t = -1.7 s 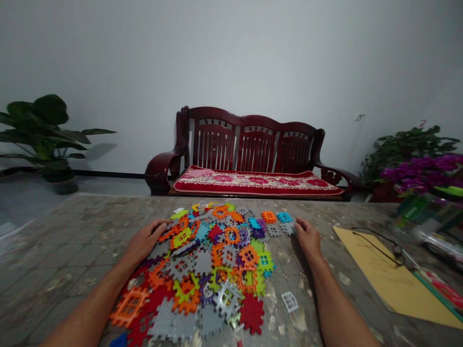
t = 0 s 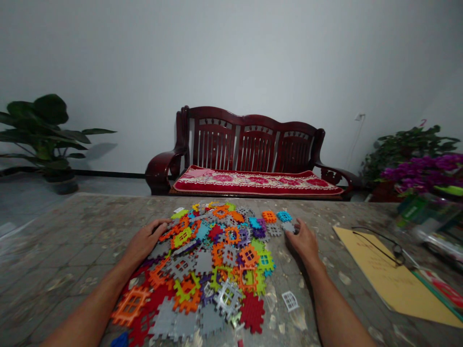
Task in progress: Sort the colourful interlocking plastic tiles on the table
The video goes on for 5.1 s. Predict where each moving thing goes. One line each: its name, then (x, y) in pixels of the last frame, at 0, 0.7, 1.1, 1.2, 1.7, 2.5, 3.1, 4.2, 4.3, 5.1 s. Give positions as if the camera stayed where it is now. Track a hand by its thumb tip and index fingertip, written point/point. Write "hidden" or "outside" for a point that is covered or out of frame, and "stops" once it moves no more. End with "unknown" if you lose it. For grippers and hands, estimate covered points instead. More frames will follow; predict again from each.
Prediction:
light blue square tile: (255, 223) (255, 223) (255, 223) (255, 223) (255, 223) (252, 224) (281, 226) (302, 228) stops
purple square tile: (258, 232) (258, 232) (258, 232) (258, 232) (264, 223) (260, 230) (258, 235) stops
right hand: (288, 230)/(296, 219) (286, 229)/(290, 219) (263, 229)/(260, 221) (262, 231)/(258, 222) (267, 225)/(262, 219) (258, 231)/(253, 224) (292, 223)/(286, 217) (305, 234)/(303, 228) (305, 234)/(302, 227) (264, 235)/(261, 224)

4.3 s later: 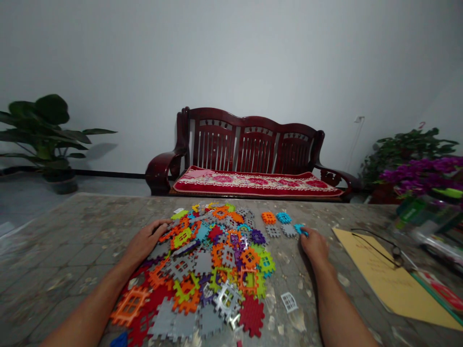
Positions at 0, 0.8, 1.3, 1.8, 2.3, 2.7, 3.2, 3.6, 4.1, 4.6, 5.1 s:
purple square tile: (258, 236) (258, 236) (260, 229) (255, 234) (257, 238) (279, 229) (285, 227) (284, 228) (270, 228) (263, 228) (259, 234)
right hand: (304, 235)/(302, 229) (263, 236)/(261, 225) (261, 230)/(256, 223) (258, 238)/(254, 227) (262, 245)/(254, 232) (277, 222)/(279, 221) (286, 225)/(286, 219) (285, 224)/(285, 220) (272, 224)/(271, 218) (264, 228)/(261, 218) (260, 235)/(254, 227)

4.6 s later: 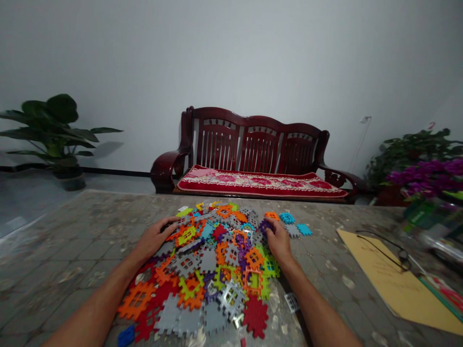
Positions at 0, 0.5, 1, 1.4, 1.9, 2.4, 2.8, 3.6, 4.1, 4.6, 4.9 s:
purple square tile: (266, 227) (262, 233) hidden hidden hidden hidden hidden (263, 238) stops
dark grey lattice tile: hidden hidden hidden hidden (261, 226) (259, 235) (260, 237) (279, 231) (286, 239) (287, 241) (286, 243)
right hand: (268, 228)/(265, 218) (263, 234)/(258, 227) (260, 233)/(256, 231) (258, 234)/(256, 233) (267, 235)/(261, 225) (257, 243)/(253, 225) (255, 244)/(251, 231) (281, 224)/(280, 220) (285, 232)/(283, 230) (287, 242)/(285, 232) (283, 244)/(283, 231)

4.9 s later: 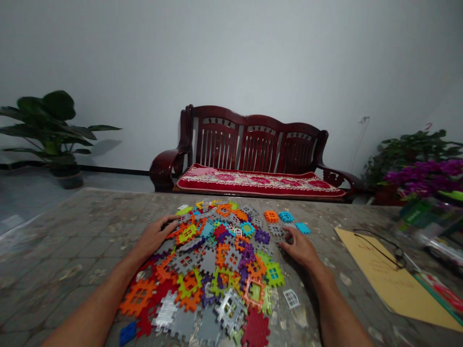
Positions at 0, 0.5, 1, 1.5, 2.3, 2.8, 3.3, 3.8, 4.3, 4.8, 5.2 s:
purple square tile: (262, 236) (262, 236) (262, 236) (259, 237) (258, 235) (260, 237) (271, 226) (295, 229) (296, 242) stops
right hand: (282, 242)/(282, 229) (282, 238)/(282, 231) (266, 240)/(266, 230) (263, 241)/(260, 232) (260, 226)/(255, 223) (259, 242)/(258, 229) (267, 235)/(266, 219) (297, 238)/(290, 222) (305, 248)/(292, 235) (281, 245)/(272, 238) (278, 253)/(258, 240)

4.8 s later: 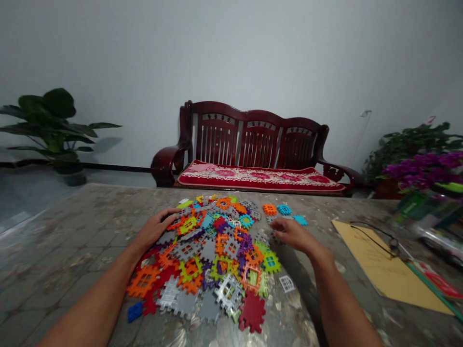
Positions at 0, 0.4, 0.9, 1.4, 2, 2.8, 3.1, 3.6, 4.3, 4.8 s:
dark grey lattice tile: hidden hidden hidden hidden (261, 231) (260, 231) (261, 230) (279, 218) (277, 221) (274, 221)
right hand: (278, 235)/(270, 229) (275, 243)/(257, 232) (274, 247)/(253, 236) (268, 232)/(257, 223) (264, 239)/(260, 232) (260, 239)/(257, 227) (261, 238)/(256, 225) (280, 224)/(276, 208) (278, 224)/(276, 213) (276, 224)/(273, 216)

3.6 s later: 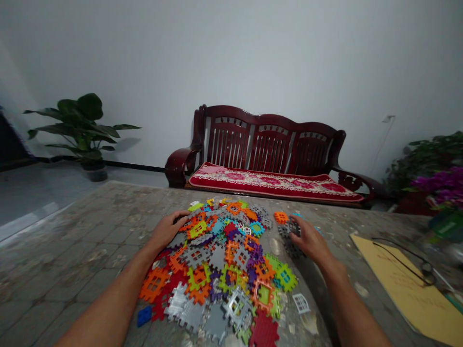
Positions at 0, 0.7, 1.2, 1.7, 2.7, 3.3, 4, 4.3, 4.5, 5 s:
grey window tile: hidden hidden hidden hidden (270, 227) (272, 234) (283, 228) (290, 227) (287, 229) (287, 230)
right hand: (293, 234)/(289, 217) (290, 234)/(288, 221) (288, 234)/(284, 224) (273, 236)/(267, 232) (274, 229)/(269, 222) (274, 240)/(268, 229) (283, 235)/(278, 218) (292, 232)/(288, 213) (294, 234)/(286, 215) (274, 236)/(264, 223)

